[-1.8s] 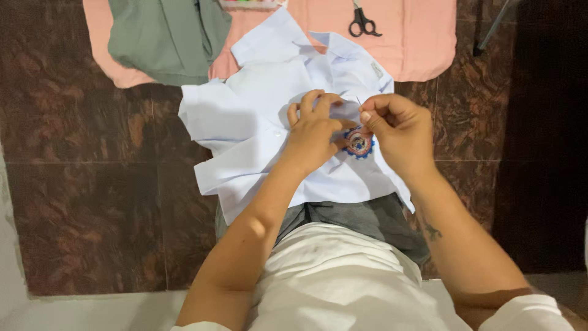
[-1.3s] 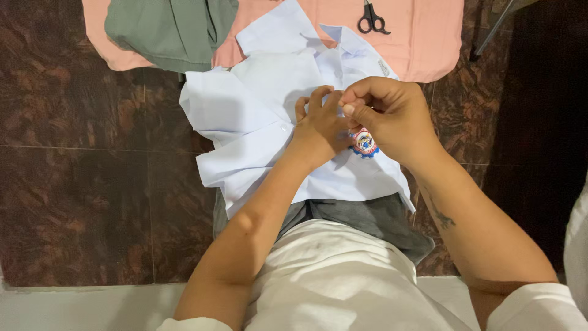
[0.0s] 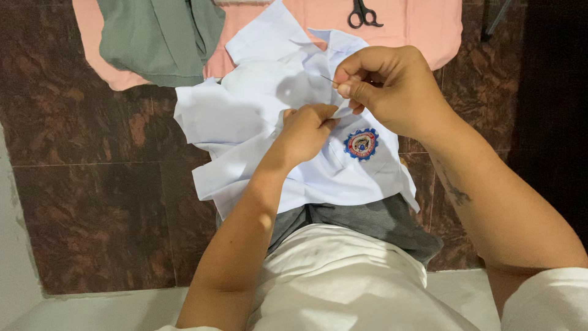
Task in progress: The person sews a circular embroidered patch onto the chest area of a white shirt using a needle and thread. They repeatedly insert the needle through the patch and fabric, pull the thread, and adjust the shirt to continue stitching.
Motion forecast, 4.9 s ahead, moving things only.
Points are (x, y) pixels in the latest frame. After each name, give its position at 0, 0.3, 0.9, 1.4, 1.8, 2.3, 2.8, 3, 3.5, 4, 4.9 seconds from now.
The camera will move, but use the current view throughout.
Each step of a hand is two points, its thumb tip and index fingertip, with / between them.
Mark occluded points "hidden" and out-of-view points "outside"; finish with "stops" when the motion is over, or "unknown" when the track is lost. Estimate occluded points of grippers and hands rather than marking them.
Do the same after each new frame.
sewing needle with thread: (330, 81) (325, 75) (390, 112) (356, 146) stops
left hand: (334, 123)/(339, 119) (348, 142)/(342, 106) (351, 128)/(342, 101) (349, 127)/(338, 97) (351, 125)/(338, 95) (352, 129)/(351, 91) (354, 133)/(360, 96) (349, 128)/(347, 87) (353, 125)/(348, 87) (353, 129)/(353, 92) (349, 123)/(346, 88)
right hand: (340, 84)/(338, 83) (335, 80)/(333, 79) (392, 110)/(394, 110) (360, 151)/(357, 144) (363, 148)/(359, 141) stops

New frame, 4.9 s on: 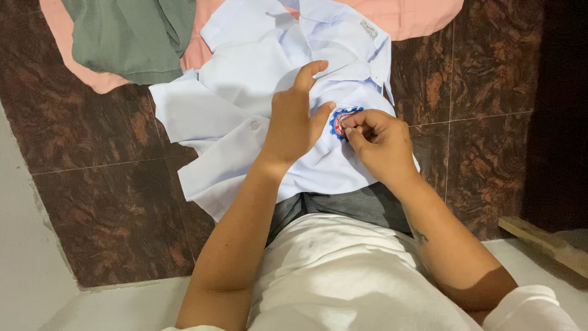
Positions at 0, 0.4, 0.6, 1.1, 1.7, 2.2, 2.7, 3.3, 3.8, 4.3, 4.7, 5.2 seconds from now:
left hand: (332, 106)/(324, 66) (333, 106)/(325, 65) (337, 107)/(329, 67) (333, 106)/(324, 70) (336, 109)/(326, 67) (340, 105)/(329, 61) (340, 107)/(328, 61) (342, 106)/(333, 62) (338, 117)/(327, 60) (344, 116)/(328, 60) stops

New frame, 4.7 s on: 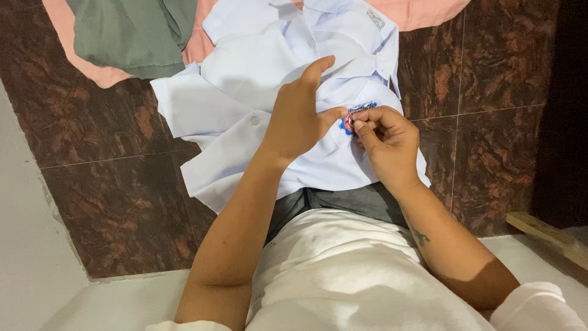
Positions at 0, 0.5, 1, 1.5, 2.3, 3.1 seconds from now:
left hand: (345, 111)/(331, 55) (345, 115)/(330, 62) (345, 114)/(330, 64) (345, 113)/(331, 65) (367, 117)/(367, 113) (351, 108)/(350, 111)

